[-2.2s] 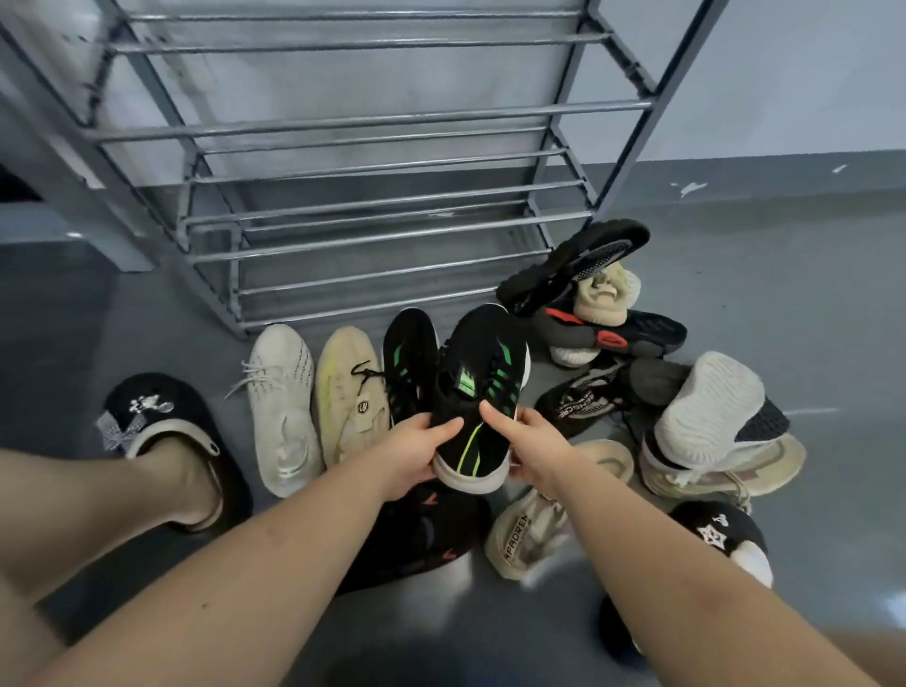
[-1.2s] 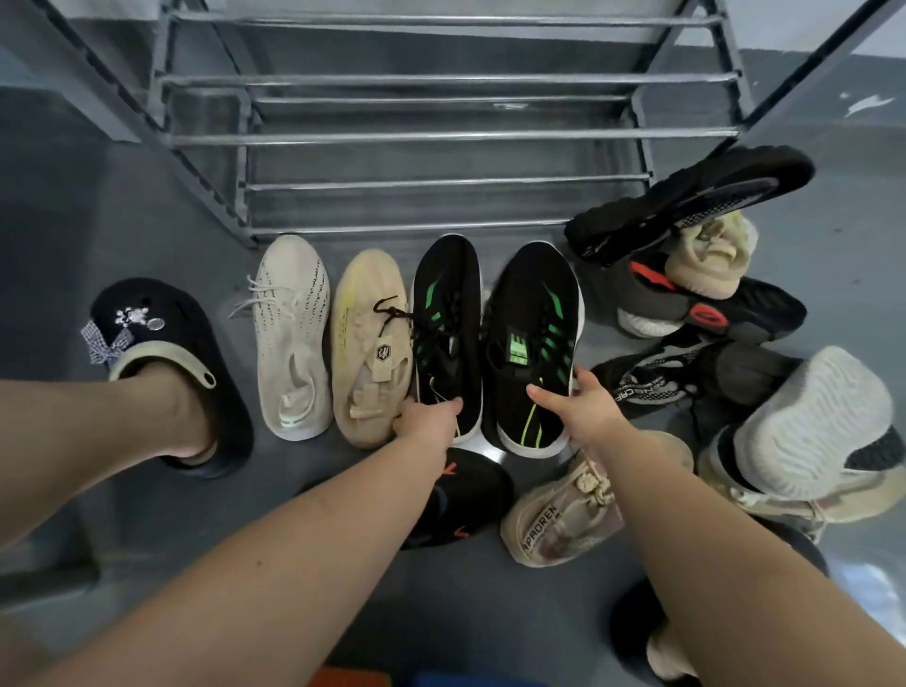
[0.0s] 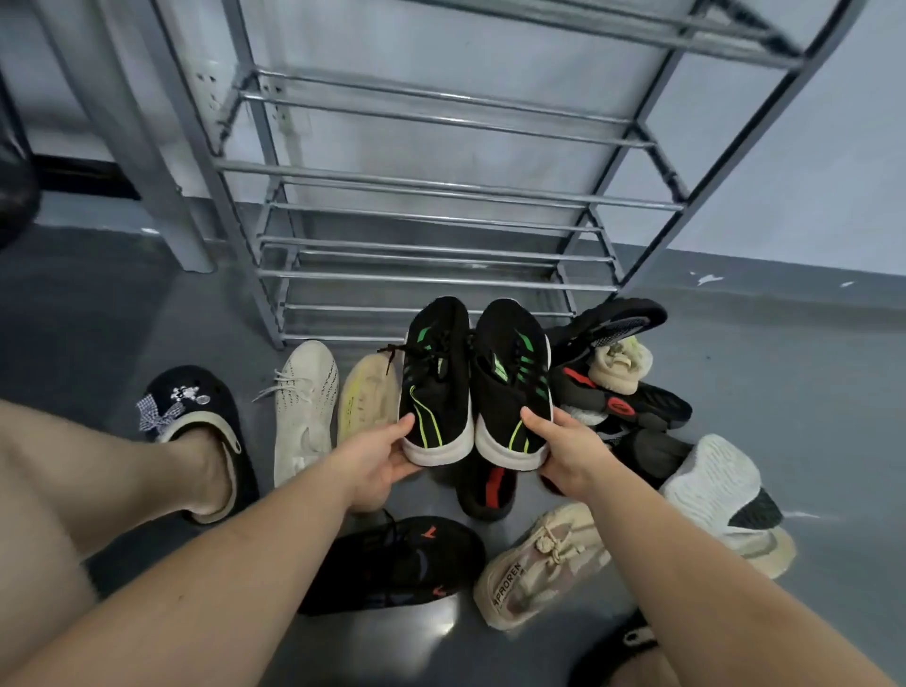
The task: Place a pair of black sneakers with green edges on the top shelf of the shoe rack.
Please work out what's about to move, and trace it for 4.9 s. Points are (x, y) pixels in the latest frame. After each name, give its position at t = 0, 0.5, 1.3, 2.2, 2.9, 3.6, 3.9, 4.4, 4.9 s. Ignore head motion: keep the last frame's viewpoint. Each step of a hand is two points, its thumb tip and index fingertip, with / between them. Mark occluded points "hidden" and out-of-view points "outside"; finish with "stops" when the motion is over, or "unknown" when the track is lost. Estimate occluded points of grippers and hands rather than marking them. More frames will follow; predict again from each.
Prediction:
black sneaker with green stripes: (511, 382) (595, 359) outside outside outside outside outside outside outside
black sneaker with green stripes: (437, 380) (504, 337) (846, 127) outside outside outside outside outside outside
left hand: (418, 421)/(426, 424) (475, 387)/(489, 398) (784, 170)/(795, 203) outside outside outside outside outside (518, 283)/(525, 194)
right hand: (518, 416)/(513, 402) (603, 407)/(594, 383) outside outside outside outside outside outside (520, 299)/(558, 233)

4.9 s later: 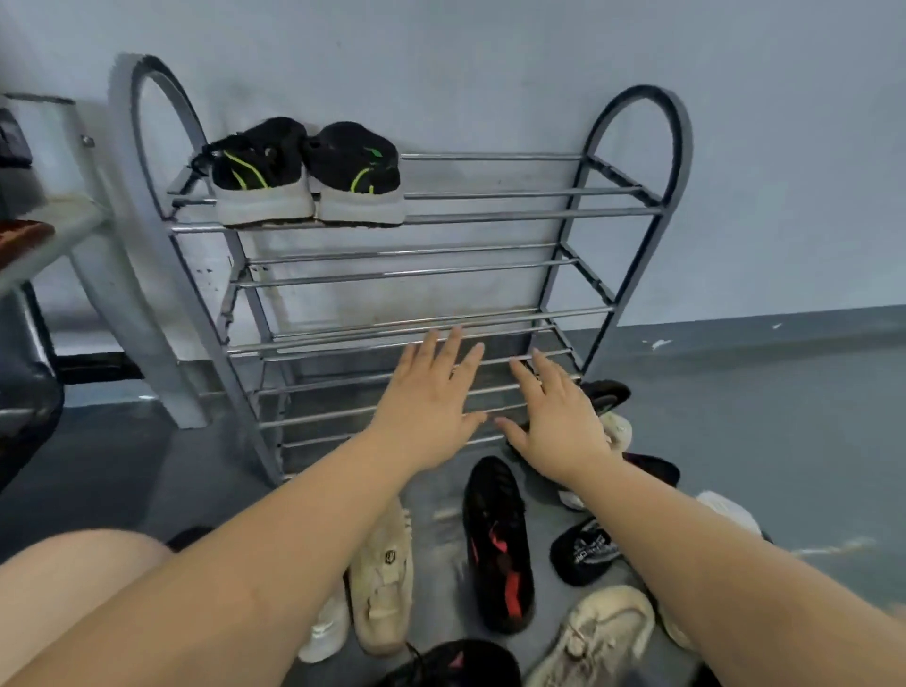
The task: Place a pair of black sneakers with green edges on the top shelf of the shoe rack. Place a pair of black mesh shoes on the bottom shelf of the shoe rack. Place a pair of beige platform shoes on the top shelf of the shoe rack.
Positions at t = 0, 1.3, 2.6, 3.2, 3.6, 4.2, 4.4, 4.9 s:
black mesh shoe with grey pattern: (602, 397) (574, 405) (451, 537) (437, 537) (424, 500) stops
left hand: (489, 404)/(480, 332) (564, 427)/(542, 396) (434, 531)/(436, 555) (438, 546)/(425, 532) (474, 530)/(466, 493) (584, 454)/(572, 434) (584, 442)/(568, 446) (606, 439)/(585, 449)
right hand: (494, 412)/(514, 351) (596, 387)/(614, 365) (469, 521)/(475, 521) (457, 527)/(468, 515) (530, 505)/(536, 476) (611, 439)/(634, 436) (607, 436)/(619, 447) (611, 448)/(622, 460)

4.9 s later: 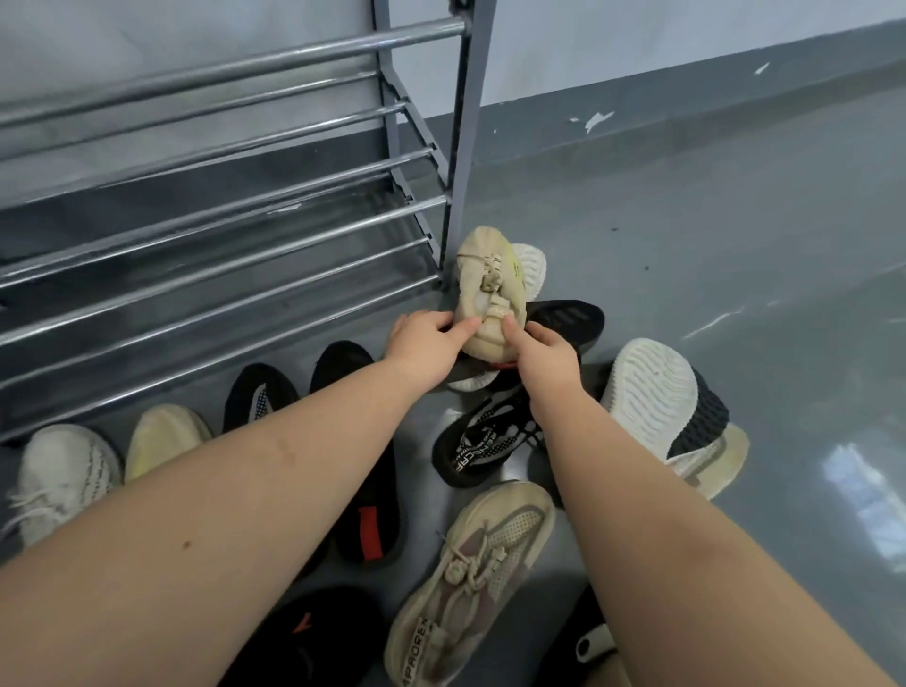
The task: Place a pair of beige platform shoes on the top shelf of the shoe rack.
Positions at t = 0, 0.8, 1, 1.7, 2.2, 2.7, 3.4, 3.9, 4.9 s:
beige platform shoe: (490, 293) (245, 481) (214, 479) (265, 462) (262, 459) (268, 439) hidden hidden hidden
beige platform shoe: (167, 438) (167, 438) (167, 438) (195, 502) (193, 506) (192, 454) (210, 200) hidden outside
left hand: (487, 311)/(469, 319) (216, 570)/(237, 529) (187, 577)/(202, 535) (176, 558)/(155, 553) (178, 578)/(156, 545) (124, 570)/(132, 500) unknown
right hand: (504, 315)/(525, 323) (239, 534)/(282, 503) (212, 544)/(267, 495) (249, 509)/(299, 473) (254, 519)/(304, 465) (267, 526)/(295, 458) unknown

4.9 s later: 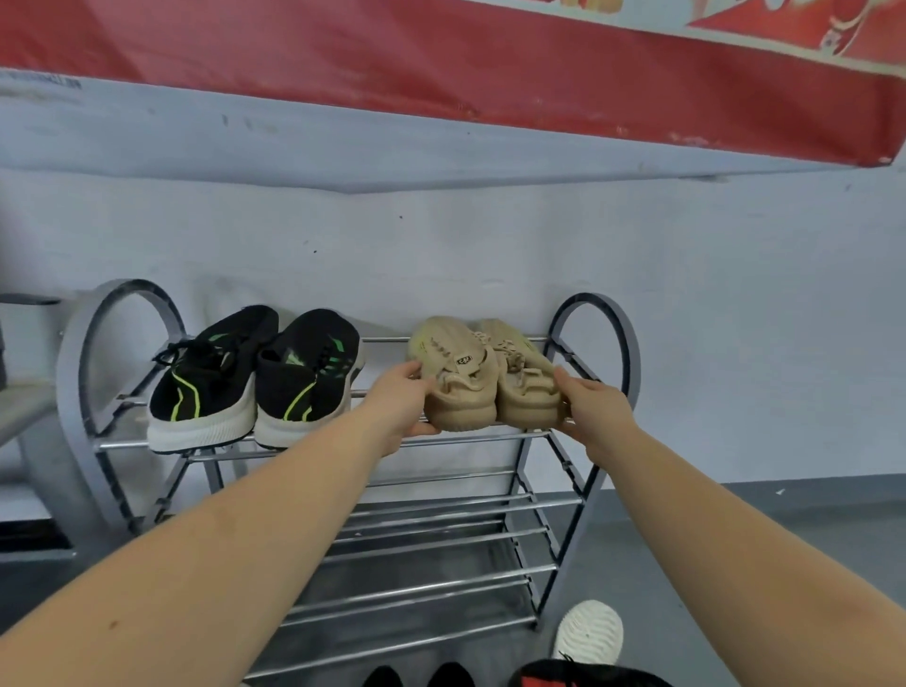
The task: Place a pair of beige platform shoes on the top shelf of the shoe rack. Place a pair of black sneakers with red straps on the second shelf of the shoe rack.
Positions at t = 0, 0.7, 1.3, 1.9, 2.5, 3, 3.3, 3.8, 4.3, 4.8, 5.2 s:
beige platform shoe: (521, 374) (531, 397) stops
beige platform shoe: (454, 373) (461, 392) stops
black sneaker with red strap: (587, 676) (587, 676) (587, 676) outside outside outside outside outside outside outside outside
black sneaker with red strap: (450, 676) (450, 676) (450, 676) (450, 676) (450, 676) (450, 676) (450, 676) (450, 676) (450, 676) (450, 676) outside
left hand: (431, 376)/(426, 362) (552, 529)/(538, 446) outside/(539, 615) outside/(526, 647) outside/(526, 652) outside outside outside outside outside outside
right hand: (548, 365)/(544, 382) (562, 554)/(576, 464) outside/(629, 622) outside/(588, 683) outside outside outside outside outside outside outside

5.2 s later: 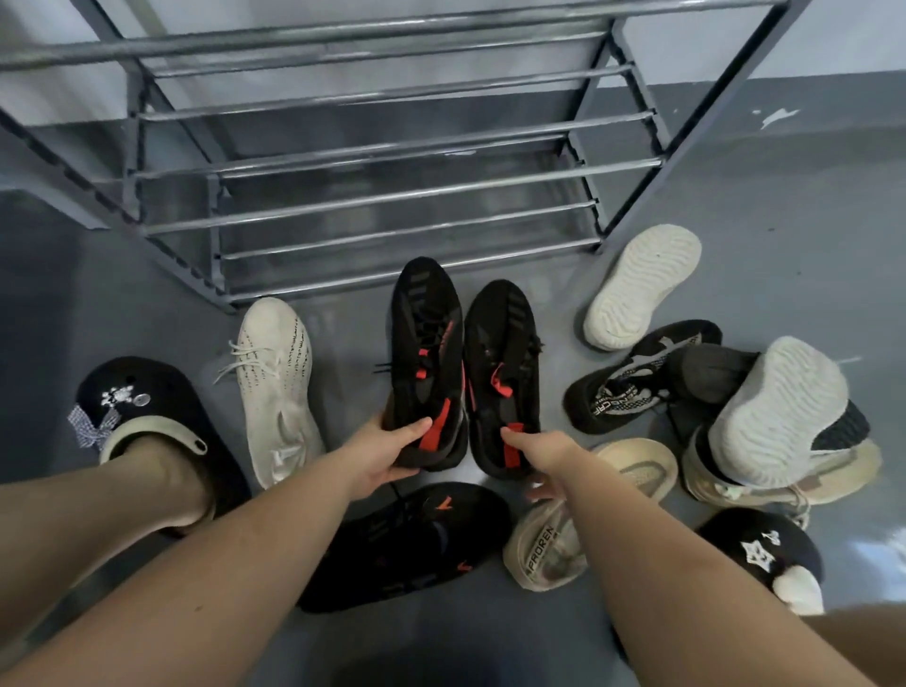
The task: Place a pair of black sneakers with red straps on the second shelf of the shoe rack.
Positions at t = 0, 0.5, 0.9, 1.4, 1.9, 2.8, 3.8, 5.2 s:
black sneaker with red strap: (426, 361) (427, 361) (420, 367) (429, 355) (405, 372) (431, 352) (635, 251) outside
black sneaker with red strap: (503, 377) (503, 374) (518, 361) (375, 360) (311, 375) (336, 358) (417, 256) outside
left hand: (431, 421)/(420, 408) (434, 420)/(424, 412) (432, 412)/(409, 408) (368, 417)/(384, 418) (311, 442)/(316, 430) (334, 444)/(345, 421) (404, 425)/(428, 404) (22, 56)/(66, 62)
right hand: (497, 431)/(511, 446) (500, 442)/(508, 434) (511, 437)/(518, 430) (380, 425)/(394, 421) (408, 419)/(422, 437) (431, 425)/(441, 418) (612, 405)/(622, 380) (195, 7)/(242, 42)

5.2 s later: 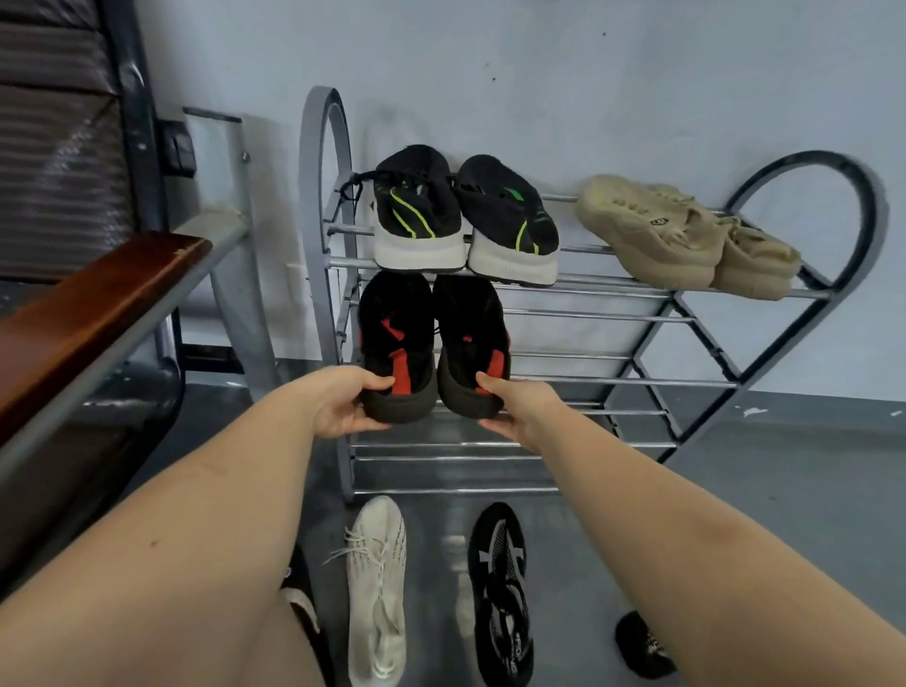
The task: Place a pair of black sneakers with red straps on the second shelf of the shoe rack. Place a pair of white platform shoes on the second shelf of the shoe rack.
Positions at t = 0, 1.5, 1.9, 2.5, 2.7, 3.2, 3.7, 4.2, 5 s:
black sneaker with red strap: (473, 344) (461, 329) stops
black sneaker with red strap: (398, 346) (387, 326) stops
white platform shoe: (827, 673) (827, 673) (827, 673) (827, 673) (827, 673) (827, 673) (827, 673) (823, 676) (628, 554)
left hand: (394, 388)/(399, 385) (378, 342)/(369, 358) (380, 339)/(365, 360) (496, 475)/(479, 393) (542, 538)/(535, 454) (594, 621)/(591, 547) outside/(739, 643) outside/(762, 670) (593, 600)/(592, 547)
right hand: (470, 378)/(477, 386) (465, 354)/(487, 364) (468, 348)/(487, 364) (490, 483)/(522, 401) (534, 532)/(564, 452) (656, 634)/(671, 562) outside/(842, 665) outside (609, 544)/(589, 564)

